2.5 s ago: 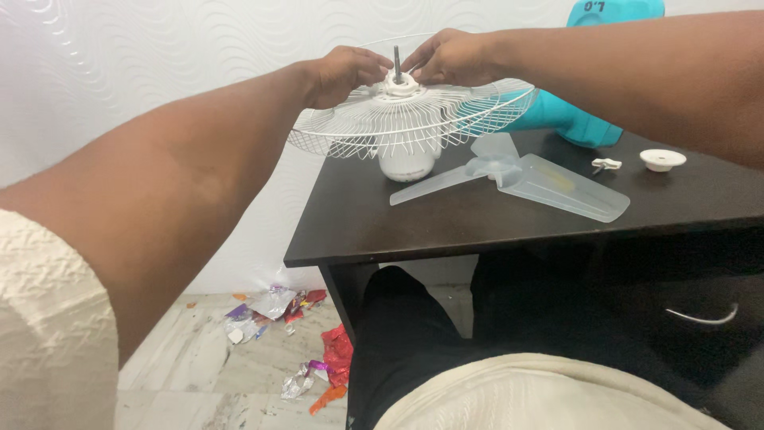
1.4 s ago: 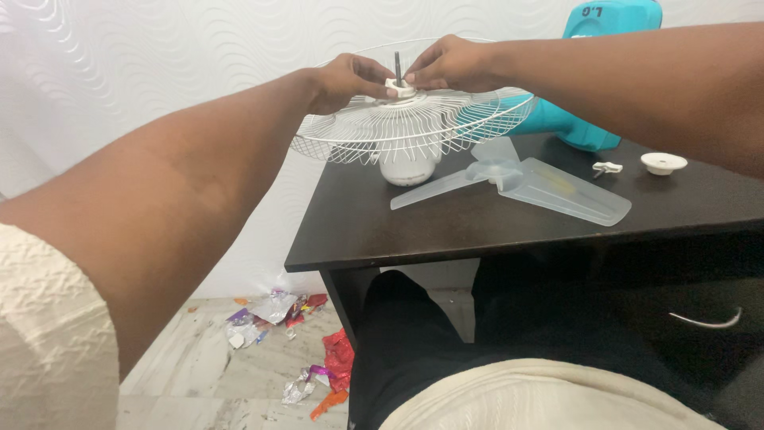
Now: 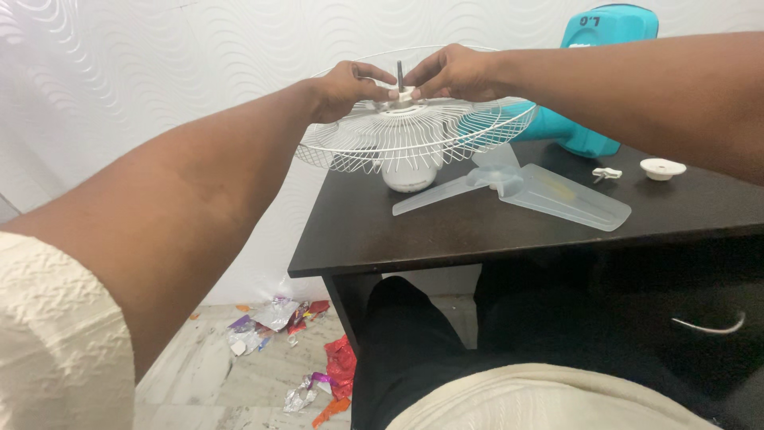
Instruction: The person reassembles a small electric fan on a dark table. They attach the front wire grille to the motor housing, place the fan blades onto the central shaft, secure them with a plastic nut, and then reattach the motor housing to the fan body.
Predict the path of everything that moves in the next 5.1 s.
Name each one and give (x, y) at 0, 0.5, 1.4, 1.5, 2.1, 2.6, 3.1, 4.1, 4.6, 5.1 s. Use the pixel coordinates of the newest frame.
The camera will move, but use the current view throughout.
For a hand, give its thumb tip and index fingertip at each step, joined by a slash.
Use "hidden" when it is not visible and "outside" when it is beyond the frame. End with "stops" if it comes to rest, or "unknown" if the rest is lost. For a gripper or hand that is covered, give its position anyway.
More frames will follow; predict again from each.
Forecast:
left hand: (394, 101)/(394, 85) (396, 107)/(391, 100) (396, 111)/(390, 96) (399, 99)/(389, 97) (387, 66)/(377, 90) (384, 98)/(384, 95) (386, 93)/(392, 92) (396, 107)/(395, 93) (396, 109)/(395, 94) (396, 97)/(394, 96)

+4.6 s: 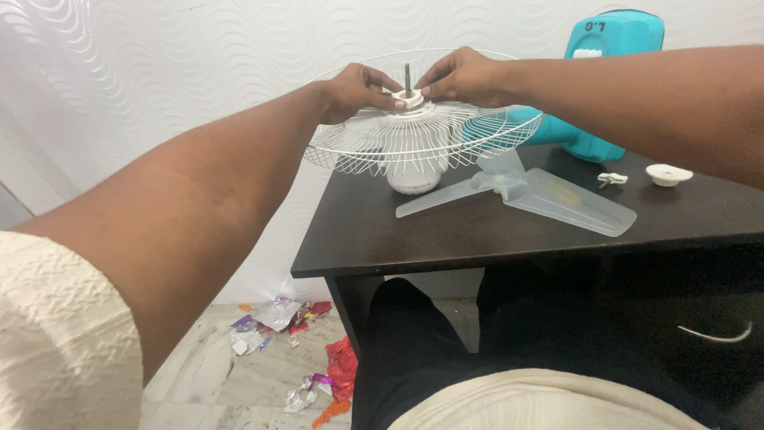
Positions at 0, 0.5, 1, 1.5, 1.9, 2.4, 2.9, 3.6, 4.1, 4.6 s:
left hand: (401, 111)/(400, 97) (402, 99)/(399, 98) (392, 108)/(398, 87) (396, 93)/(396, 81) (405, 101)/(396, 79) (403, 104)/(396, 80) (390, 102)/(397, 83) (386, 95)/(390, 65) (386, 108)/(384, 66) (393, 104)/(381, 65)
right hand: (427, 92)/(422, 89) (424, 86)/(423, 90) (418, 74)/(419, 86) (420, 60)/(423, 87) (421, 55)/(424, 90) (421, 54)/(424, 88) (422, 56)/(425, 90) (419, 64)/(419, 93) stops

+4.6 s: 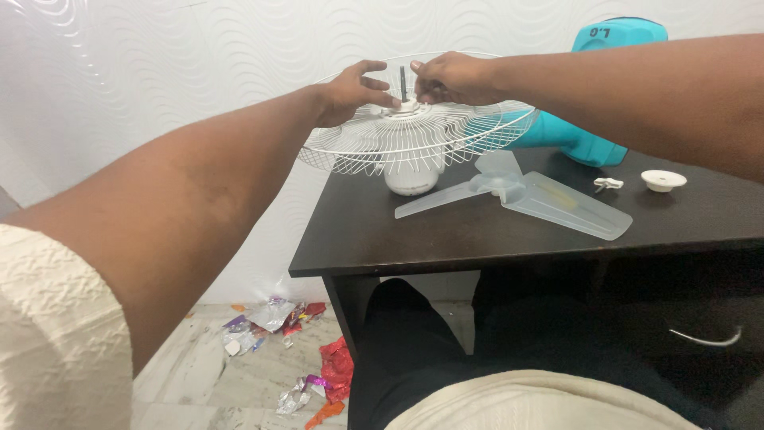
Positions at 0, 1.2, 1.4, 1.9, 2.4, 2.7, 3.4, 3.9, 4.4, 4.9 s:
right hand: (414, 63)/(418, 93) (410, 67)/(415, 97) (408, 73)/(411, 100) (412, 59)/(424, 95) (415, 57)/(409, 91) (411, 67)/(414, 100) (404, 74)/(406, 98) (399, 73)/(414, 100) (403, 74)/(423, 104) (400, 67)/(400, 100)

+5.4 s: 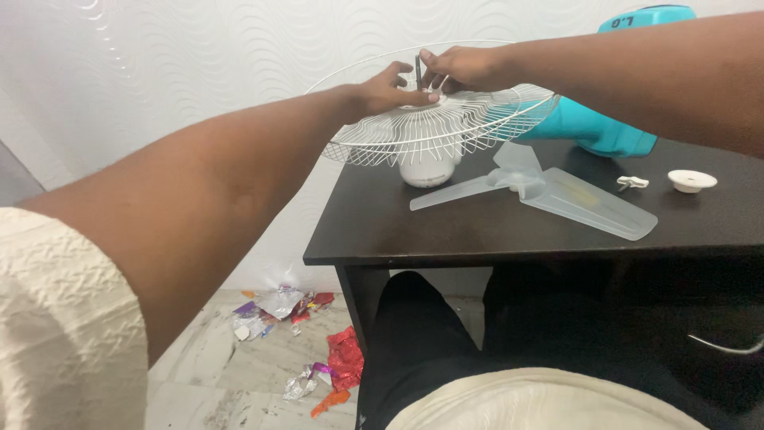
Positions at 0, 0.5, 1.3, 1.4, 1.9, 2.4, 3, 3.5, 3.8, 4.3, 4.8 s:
left hand: (428, 99)/(407, 70) (415, 105)/(403, 60) (408, 100)/(390, 51) (408, 100)/(387, 58) (433, 99)/(398, 73) (425, 102)/(395, 72) (421, 104)/(392, 71) (419, 103)/(388, 64) (415, 103)/(387, 66) (417, 104)/(396, 74) (406, 107)/(392, 90)
right hand: (425, 52)/(427, 86) (434, 40)/(436, 89) (423, 46)/(429, 89) (422, 47)/(431, 89) (418, 49)/(435, 96) (414, 52)/(431, 90) (420, 55)/(414, 86) (414, 61)/(409, 89) (410, 57)/(409, 91) (477, 23)/(468, 43) (696, 167)/(707, 146)

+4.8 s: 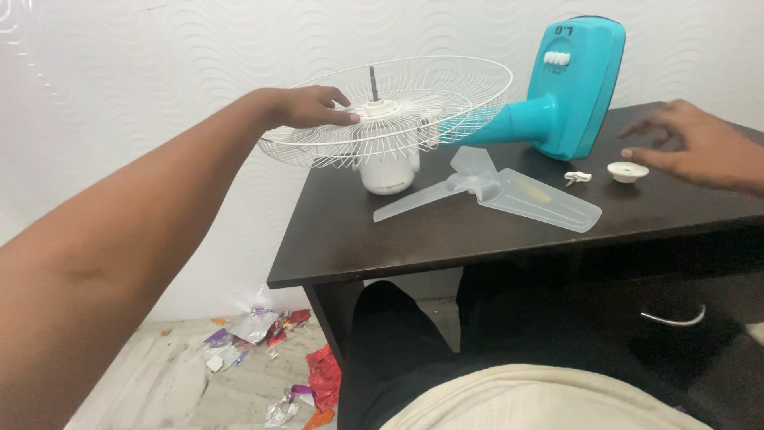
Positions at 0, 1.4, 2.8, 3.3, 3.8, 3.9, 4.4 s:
translucent three-blade fan propeller: (477, 184) (489, 185) hidden (369, 58) (369, 65) stops
left hand: (356, 121)/(341, 104) (360, 125)/(345, 109) (359, 123)/(346, 107) (356, 124)/(345, 107) (359, 125)/(348, 111) (373, 125)/(358, 116) (386, 178)/(403, 147)
right hand: (623, 158)/(630, 138) (565, 209)/(549, 165) (455, 49)/(463, 42) (423, 60)/(418, 47) (426, 73)/(423, 53) (428, 79)/(421, 59) (422, 75)/(413, 49)

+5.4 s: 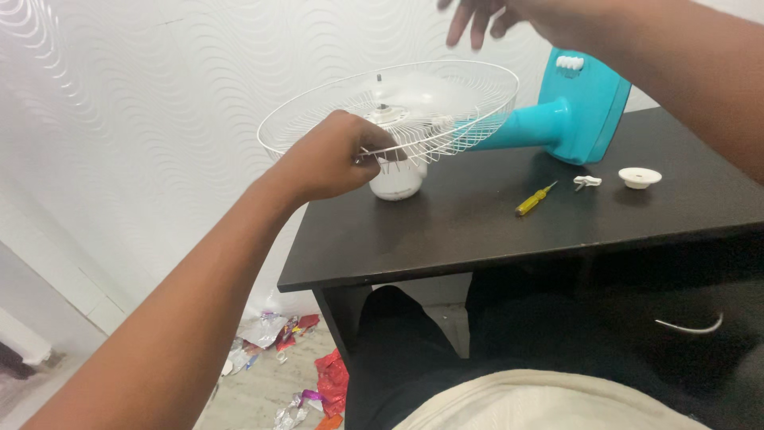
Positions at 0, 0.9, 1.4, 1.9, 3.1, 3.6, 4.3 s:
translucent three-blade fan propeller: (384, 92) (384, 92) (399, 102) (420, 109) (386, 93) stops
round white blade cap: (640, 177) (640, 177) (640, 177) (636, 179) (394, 52) (393, 71) (384, 65)
left hand: (378, 164)/(401, 154) (406, 161)/(381, 71) (409, 130)/(393, 91) (451, 114)/(430, 97) (388, 60)/(372, 58) (399, 97)/(365, 54) (399, 100)/(363, 47)
right hand: (457, 15)/(458, 31) outside/(521, 16) (620, 54)/(614, 92) (628, 188)/(627, 169) (414, 60)/(405, 37) (393, 64)/(391, 60) (384, 51)/(392, 63)

